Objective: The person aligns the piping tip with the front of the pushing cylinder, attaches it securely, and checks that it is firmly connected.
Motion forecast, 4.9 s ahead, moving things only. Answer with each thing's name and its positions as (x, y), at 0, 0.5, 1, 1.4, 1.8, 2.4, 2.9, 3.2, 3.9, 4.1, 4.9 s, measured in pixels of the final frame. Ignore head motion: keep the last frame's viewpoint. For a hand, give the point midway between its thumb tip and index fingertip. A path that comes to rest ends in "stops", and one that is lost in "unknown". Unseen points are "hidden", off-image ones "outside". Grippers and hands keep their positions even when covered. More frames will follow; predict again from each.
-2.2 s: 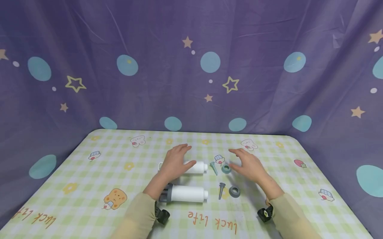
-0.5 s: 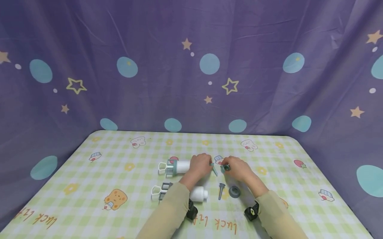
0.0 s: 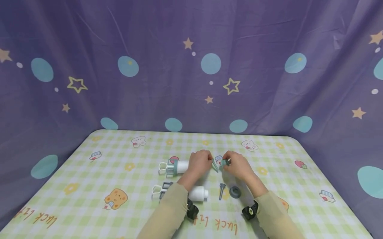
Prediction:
teal piping tip: (214, 167) (205, 156) (205, 151) (206, 150) (208, 152) (211, 155) (213, 156) (213, 156) (216, 157) stops
teal coupler ring: (226, 163) (220, 158) (214, 156) stops
left hand: (207, 160) (198, 153) (196, 148) (198, 148) (201, 149) (205, 154) (206, 156) (207, 157) (202, 160) (199, 164) (194, 163)
right hand: (219, 163) (215, 158) (209, 156) (208, 158) (206, 159) (206, 158) (206, 158) stops

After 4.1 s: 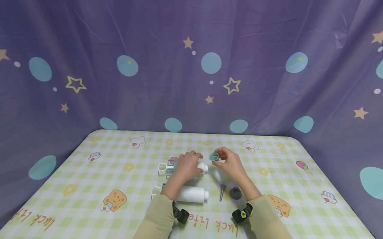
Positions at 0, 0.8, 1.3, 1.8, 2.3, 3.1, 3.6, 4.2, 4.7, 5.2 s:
white piping cylinder with teal handle: (187, 168) (186, 166) (183, 158) (186, 152) (187, 148) stops
left hand: (199, 164) (194, 164) (193, 156) (196, 152) stops
right hand: (209, 157) (209, 157) (207, 156) (206, 152) (206, 152) (205, 154) (205, 154) (204, 153) stops

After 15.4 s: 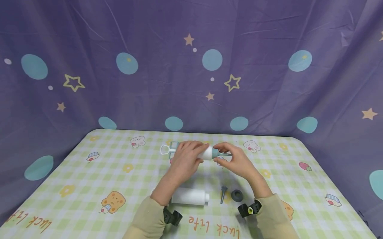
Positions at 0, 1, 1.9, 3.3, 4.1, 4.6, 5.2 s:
white piping cylinder with teal handle: (191, 152) (191, 152) (191, 154) (191, 165) (194, 166) stops
teal piping tip: (224, 155) (224, 155) (222, 157) (221, 166) stops
teal coupler ring: (215, 153) (215, 153) (214, 155) (214, 166) stops
left hand: (202, 152) (202, 153) (201, 155) (201, 165) (216, 172) (221, 186) (219, 187)
right hand: (209, 154) (209, 154) (207, 155) (208, 167) (221, 170) (226, 189) (227, 193)

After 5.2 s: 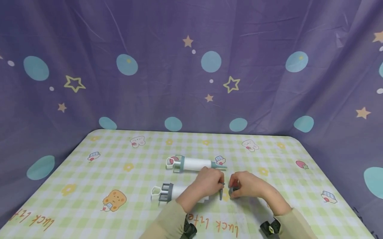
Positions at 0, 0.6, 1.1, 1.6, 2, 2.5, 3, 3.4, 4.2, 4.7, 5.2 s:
dark gray piping tip: (221, 192) (213, 176) (209, 165) (207, 156) (208, 155) (209, 156) (212, 157) (213, 157) (215, 158) (217, 166) (220, 170)
dark gray coupler ring: (233, 191) (226, 174) (219, 163) (217, 158) (215, 158) (213, 161) (213, 159) (213, 157) (213, 157) (214, 165) (216, 169)
left hand: (219, 185) (208, 171) (202, 164) (199, 154) (200, 154) (202, 155) (205, 157) (206, 159) (207, 161) (203, 170) (201, 188)
right hand: (225, 191) (220, 176) (213, 165) (213, 160) (211, 160) (208, 161) (207, 160) (208, 160) (207, 160) (210, 166) (211, 169)

